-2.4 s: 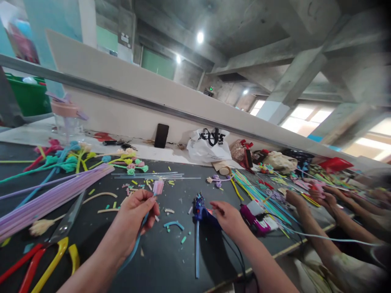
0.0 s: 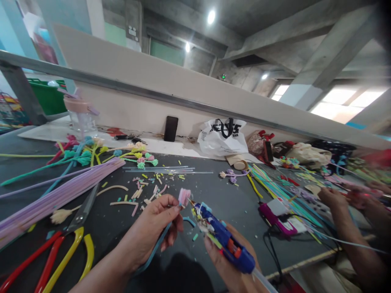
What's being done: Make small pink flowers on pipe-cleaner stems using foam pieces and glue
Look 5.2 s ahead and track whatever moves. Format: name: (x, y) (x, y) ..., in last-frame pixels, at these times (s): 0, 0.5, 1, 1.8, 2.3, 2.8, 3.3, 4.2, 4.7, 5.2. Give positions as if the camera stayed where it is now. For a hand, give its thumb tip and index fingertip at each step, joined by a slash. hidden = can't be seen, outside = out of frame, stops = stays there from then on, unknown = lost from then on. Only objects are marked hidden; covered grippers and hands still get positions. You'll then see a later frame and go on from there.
pink flower on blue pipe-cleaner stem: (181, 203) (183, 204) (184, 205) (184, 206) (177, 200) (173, 195) (178, 200) (182, 205) stops
blue hot glue gun: (222, 235) (222, 237) (221, 239) (219, 244) (225, 223) (221, 207) (223, 212) stops
short pink petal piece: (203, 208) (203, 208) (203, 208) (203, 208) (203, 208) (203, 208) (198, 206) (187, 201) stops
left hand: (184, 206)/(179, 212) (183, 207)/(180, 211) (183, 208)/(180, 212) (183, 210)/(179, 215) (176, 204)/(172, 208) (173, 201)/(170, 204) (177, 205)/(173, 208) (182, 206)/(178, 213) stops
right hand: (209, 235)/(210, 242) (208, 236)/(210, 245) (209, 238)/(211, 253) (209, 244)/(211, 259) (218, 227)/(221, 225) (233, 217)/(226, 206) (206, 208)/(199, 210) (190, 194)/(191, 197) (185, 195)/(186, 198) (187, 195)/(190, 198)

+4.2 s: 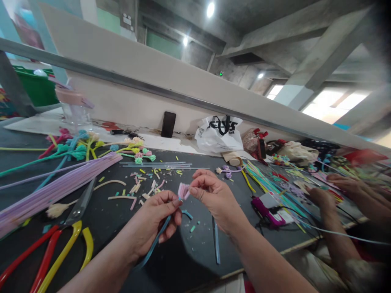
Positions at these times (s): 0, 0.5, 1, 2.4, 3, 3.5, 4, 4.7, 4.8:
pink flower on blue pipe-cleaner stem: (181, 198) (181, 199) (181, 200) (181, 201) (174, 191) (176, 194) (176, 193) (138, 181) (130, 178)
left hand: (182, 199)/(177, 206) (182, 200)/(177, 206) (181, 201)/(177, 205) (182, 201)/(177, 205) (176, 196)/(174, 195) (179, 198)/(174, 200) (178, 197)/(175, 205) (146, 185)/(138, 192) (139, 185)/(130, 192)
right hand: (190, 187)/(191, 190) (185, 188)/(186, 191) (186, 189)/(189, 191) (190, 188)/(185, 185) (180, 208)/(179, 202) (171, 218)/(166, 226) (171, 223)/(166, 234) outside unknown

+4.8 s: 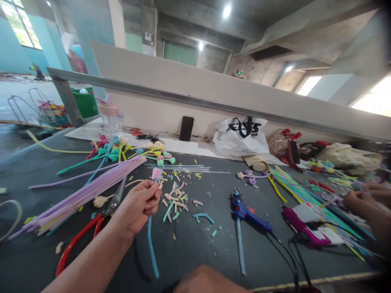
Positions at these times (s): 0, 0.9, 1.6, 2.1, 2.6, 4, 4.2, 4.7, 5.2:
pink flower on blue pipe-cleaner stem: (156, 179) (166, 162) (155, 162) (172, 175) (181, 185) (190, 201) (191, 200) (193, 202) (194, 204)
blue hot glue gun: (243, 211) (243, 211) (243, 211) (243, 211) (243, 211) (243, 205) (251, 217) (231, 243) (226, 242)
left hand: (164, 185)/(156, 191) (170, 167)/(164, 174) (157, 167)/(153, 173) (174, 179)/(169, 184) (181, 190)/(177, 194) (190, 205)/(184, 208) (191, 204)/(185, 207) (192, 206)/(187, 209) (193, 207)/(187, 209)

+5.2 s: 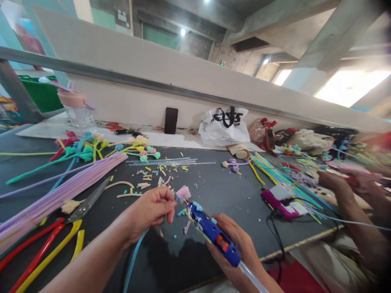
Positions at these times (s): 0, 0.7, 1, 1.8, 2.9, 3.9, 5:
blue hot glue gun: (212, 231) (216, 232) (211, 234) (216, 199) (220, 198) stops
short pink petal piece: (186, 228) (186, 228) (186, 228) (186, 228) (193, 211) (185, 192) (184, 195)
right hand: (211, 237)/(210, 235) (215, 236)/(211, 230) (213, 235)/(208, 231) (227, 204)/(218, 190) (194, 210)/(192, 206) (188, 192)/(189, 197) (189, 191)/(190, 198)

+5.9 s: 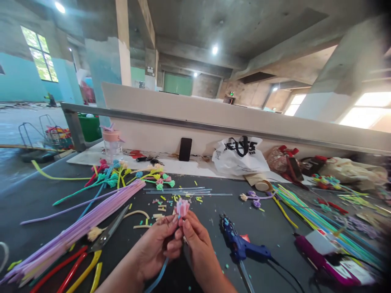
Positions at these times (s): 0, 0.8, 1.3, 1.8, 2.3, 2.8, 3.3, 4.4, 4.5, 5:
pink flower on blue pipe-cleaner stem: (181, 216) (184, 220) (177, 228) (181, 223) (179, 226) (179, 224) (180, 223) (181, 229) (181, 228) (181, 231)
left hand: (180, 218)/(180, 226) (182, 223)/(183, 208) (182, 231)/(181, 220) (184, 230)/(183, 209) (184, 232)/(183, 215) (183, 227)/(182, 219) (183, 223)/(182, 214) (186, 225)/(183, 225) stops
right hand: (183, 222)/(176, 218) (182, 222)/(182, 237) (177, 230)/(180, 249) (184, 229)/(181, 237) (183, 233)/(177, 233) (182, 227)/(184, 220) (182, 230)/(182, 222) (184, 234)/(187, 229) (184, 235)/(186, 230) (185, 234)/(185, 233)

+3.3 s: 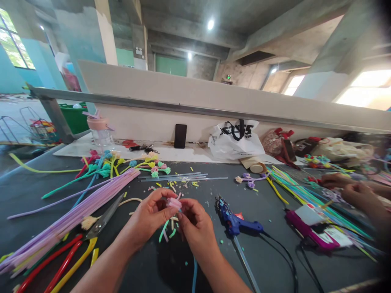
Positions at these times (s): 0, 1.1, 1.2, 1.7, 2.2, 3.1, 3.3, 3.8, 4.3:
pink flower on blue pipe-cleaner stem: (175, 207) (176, 211) (176, 211) (176, 214) (182, 212) (183, 214) (183, 216) (185, 215) (178, 216)
left hand: (178, 206)/(177, 198) (181, 208)/(178, 208) (182, 208)/(178, 208) (181, 210)/(178, 210) (181, 218)/(181, 200) (175, 208)/(175, 208) (174, 208)/(174, 211) (174, 208)/(179, 203) (179, 216)/(181, 215)
right hand: (177, 212)/(178, 205) (179, 216)/(182, 211) (179, 217)/(181, 212) (180, 216)/(180, 215) (186, 209)/(185, 206) (187, 212)/(183, 205) (187, 214)/(182, 208) (188, 211)/(185, 209) (181, 212)/(182, 212)

